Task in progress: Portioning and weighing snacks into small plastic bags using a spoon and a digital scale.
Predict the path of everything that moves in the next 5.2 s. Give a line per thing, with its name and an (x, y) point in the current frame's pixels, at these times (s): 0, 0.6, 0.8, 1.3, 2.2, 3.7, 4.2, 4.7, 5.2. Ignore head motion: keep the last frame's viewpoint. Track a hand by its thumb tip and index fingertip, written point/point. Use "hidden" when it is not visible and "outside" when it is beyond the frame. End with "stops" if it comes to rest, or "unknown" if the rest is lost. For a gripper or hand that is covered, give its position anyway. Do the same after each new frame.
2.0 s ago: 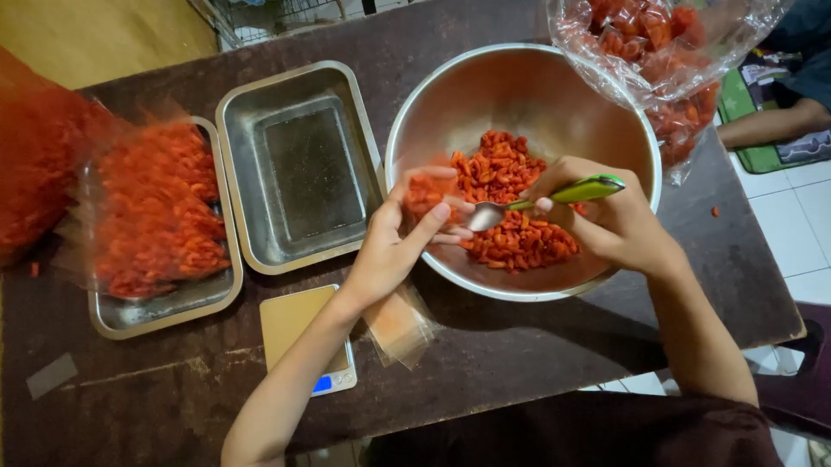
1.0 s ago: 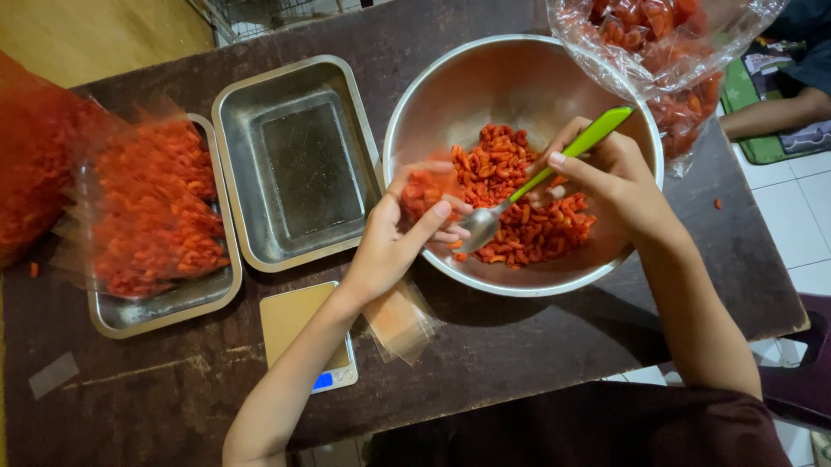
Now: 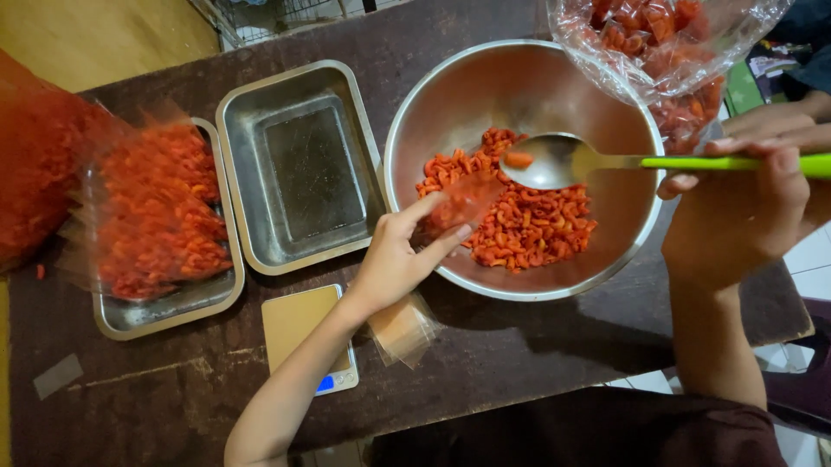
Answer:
metal spoon with green handle: (656, 162) (641, 173) (599, 186) (509, 220) (492, 246) stops
small clear plastic snack bag: (460, 205) (461, 209) (454, 201) (438, 188) (410, 217) (267, 362) (267, 362) (269, 353) (152, 313)
left hand: (466, 233)/(468, 199) (462, 227)/(473, 200) (457, 222)/(464, 197) (442, 209)/(446, 200) (427, 231)/(417, 191) (195, 383)/(233, 351) (180, 387)/(224, 359) (181, 386)/(214, 360) (170, 325)/(127, 313)
right hand: (772, 155)/(748, 151) (731, 192)/(722, 193) (634, 203)/(619, 197) (528, 256)/(498, 248) (517, 296)/(488, 291) (354, 404)/(358, 395) (340, 368)/(326, 358) (280, 353)/(284, 350) (134, 323)/(134, 318)

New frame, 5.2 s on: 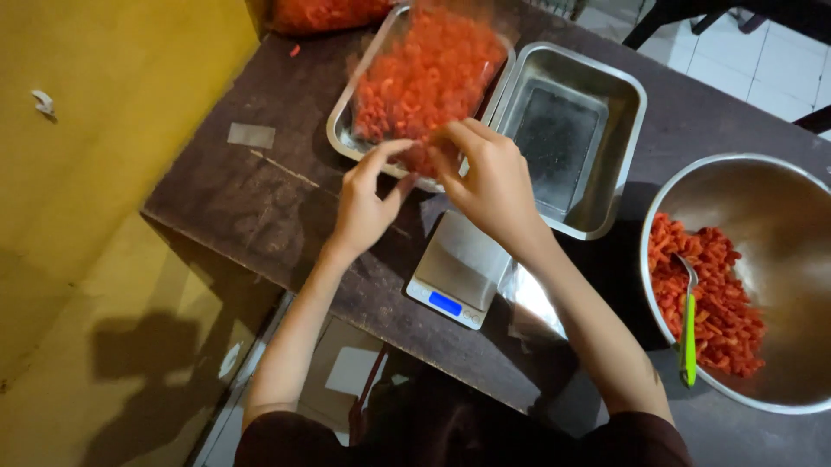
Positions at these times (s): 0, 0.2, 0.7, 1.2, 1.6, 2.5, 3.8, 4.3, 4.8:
small clear plastic snack bag: (422, 156) (413, 139) (394, 135) (408, 144) stops
small clear plastic snack bag: hidden hidden hidden hidden (559, 291) (595, 322) (772, 267) (795, 252) (814, 254)
left hand: (419, 174)/(417, 142) (402, 154)/(401, 111) (383, 137)/(368, 97) (398, 148)/(395, 121) (531, 264)/(538, 261) (591, 341)/(590, 333) (796, 260)/(759, 281) (814, 233)/(759, 262) outside
right hand: (434, 154)/(435, 151) (412, 135)/(427, 116) (401, 128)/(417, 130) (477, 216)/(475, 198) (545, 347)/(553, 312) (602, 359)/(600, 345) (824, 277)/(803, 303) (762, 308)/outside (825, 278)/outside

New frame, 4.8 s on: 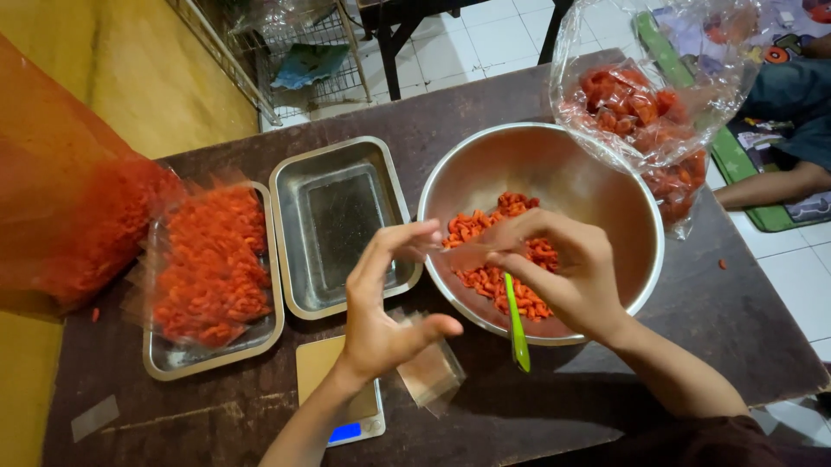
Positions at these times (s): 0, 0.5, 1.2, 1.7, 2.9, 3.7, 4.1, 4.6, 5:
metal spoon with green handle: (514, 309) (512, 303) (548, 232) (626, 202) (551, 250) (601, 191) (542, 187) (525, 197) (530, 203)
small clear plastic snack bag: (460, 253) (438, 261) (442, 255) (449, 250) (465, 249) (447, 223) (451, 230) (471, 245) (473, 247)
left hand: (469, 334)/(434, 220) (438, 263)/(436, 263) (444, 257)/(438, 258) (448, 253)/(433, 257) (449, 273)/(459, 222) (426, 246)/(419, 231) (429, 242)/(424, 228) (454, 252)/(453, 241) (456, 252)/(455, 244)
right hand: (486, 258)/(497, 255) (535, 328)/(496, 311) (538, 253)/(514, 249) (763, 216)/(731, 201) (639, 219)/(630, 219) (720, 152)/(711, 156) (564, 161)/(562, 163) (539, 169)/(539, 175) (552, 153)/(553, 162)

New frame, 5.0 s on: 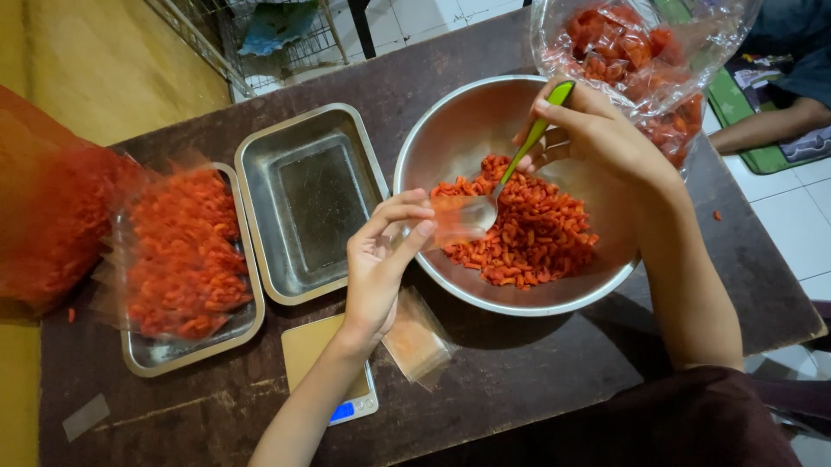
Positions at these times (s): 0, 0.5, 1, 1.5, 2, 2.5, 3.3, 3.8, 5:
metal spoon with green handle: (514, 165) (532, 156) (622, 130) (553, 171) (532, 218) (587, 126) (502, 172) (597, 121) (558, 142)
small clear plastic snack bag: (451, 219) (450, 219) (445, 214) (444, 216) (436, 225) (425, 217) stops
left hand: (432, 227)/(430, 218) (430, 225)/(429, 215) (424, 223)/(423, 212) (433, 228)/(429, 206) (397, 211)/(432, 208) (382, 204)/(418, 202) stops
right hand: (534, 107)/(536, 117) (565, 85)/(563, 92) (749, 20)/(732, 48) (649, 131)/(641, 133) (633, 242)/(604, 246) (728, 66)/(702, 66) (529, 100)/(522, 125) (710, 18)/(686, 51) (624, 79)/(603, 93)

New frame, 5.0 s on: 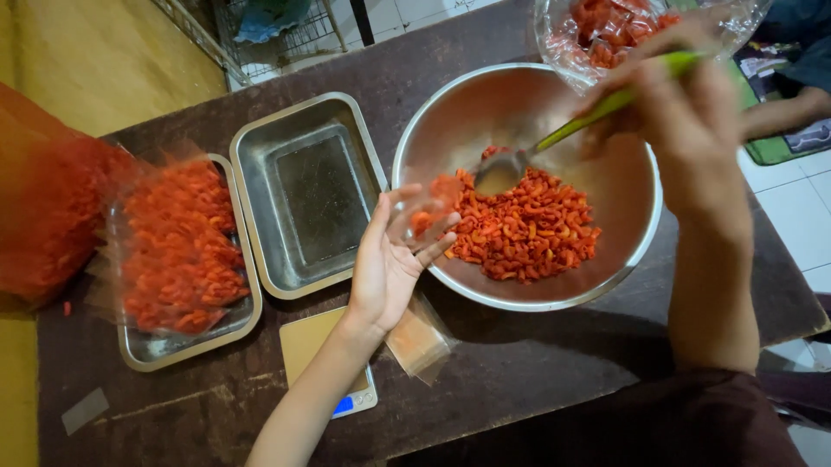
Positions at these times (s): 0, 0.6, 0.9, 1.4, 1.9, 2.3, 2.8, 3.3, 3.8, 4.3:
metal spoon with green handle: (565, 131) (528, 174) (532, 167) (518, 166) (515, 176) (512, 174) (613, 122) (561, 148) (540, 170) (547, 170)
left hand: (385, 199)/(419, 191) (389, 200)/(422, 195) (390, 200)/(425, 194) (390, 200)/(426, 195) (391, 200)/(427, 194) (390, 200)/(426, 195) (388, 199)/(427, 195) (388, 199)/(420, 189) (416, 210)/(424, 189) (410, 209)/(417, 197)
right hand: (637, 64)/(613, 79) (543, 109)/(539, 125) (551, 114)/(542, 128) (534, 106)/(529, 120) (529, 107)/(526, 125) (528, 109)/(525, 125) (753, 12)/(726, 41) (707, 120)/(665, 122) (653, 136)/(620, 138) (669, 137)/(637, 141)

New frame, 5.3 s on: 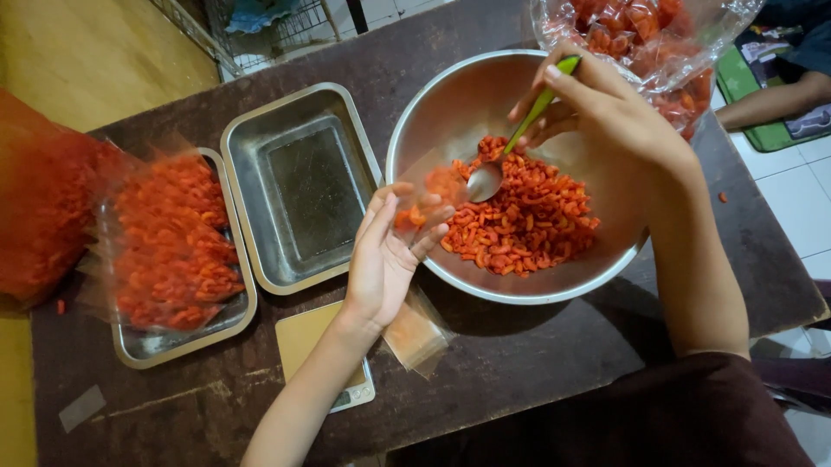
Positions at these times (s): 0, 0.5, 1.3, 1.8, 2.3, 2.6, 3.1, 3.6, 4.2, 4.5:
metal spoon with green handle: (517, 135) (521, 138) (571, 114) (539, 158) (628, 89) (547, 134) (508, 153) (557, 115) (529, 144) (571, 130)
left hand: (395, 200)/(410, 192) (396, 201)/(410, 193) (400, 200)/(416, 190) (418, 211)/(418, 184) (412, 206)/(420, 182) (413, 208)/(417, 185) (411, 208)/(421, 185) (406, 204)/(421, 182) (405, 202)/(424, 183) (402, 201)/(420, 189)
right hand: (541, 74)/(537, 93) (551, 63)/(545, 80) (707, 35)/(668, 53) (667, 145)/(632, 140) outside/(723, 63) (595, 64)/(580, 79) (529, 100)/(521, 117) (633, 7)/(606, 38) (662, 113)/(623, 109) (760, 113)/(700, 110)

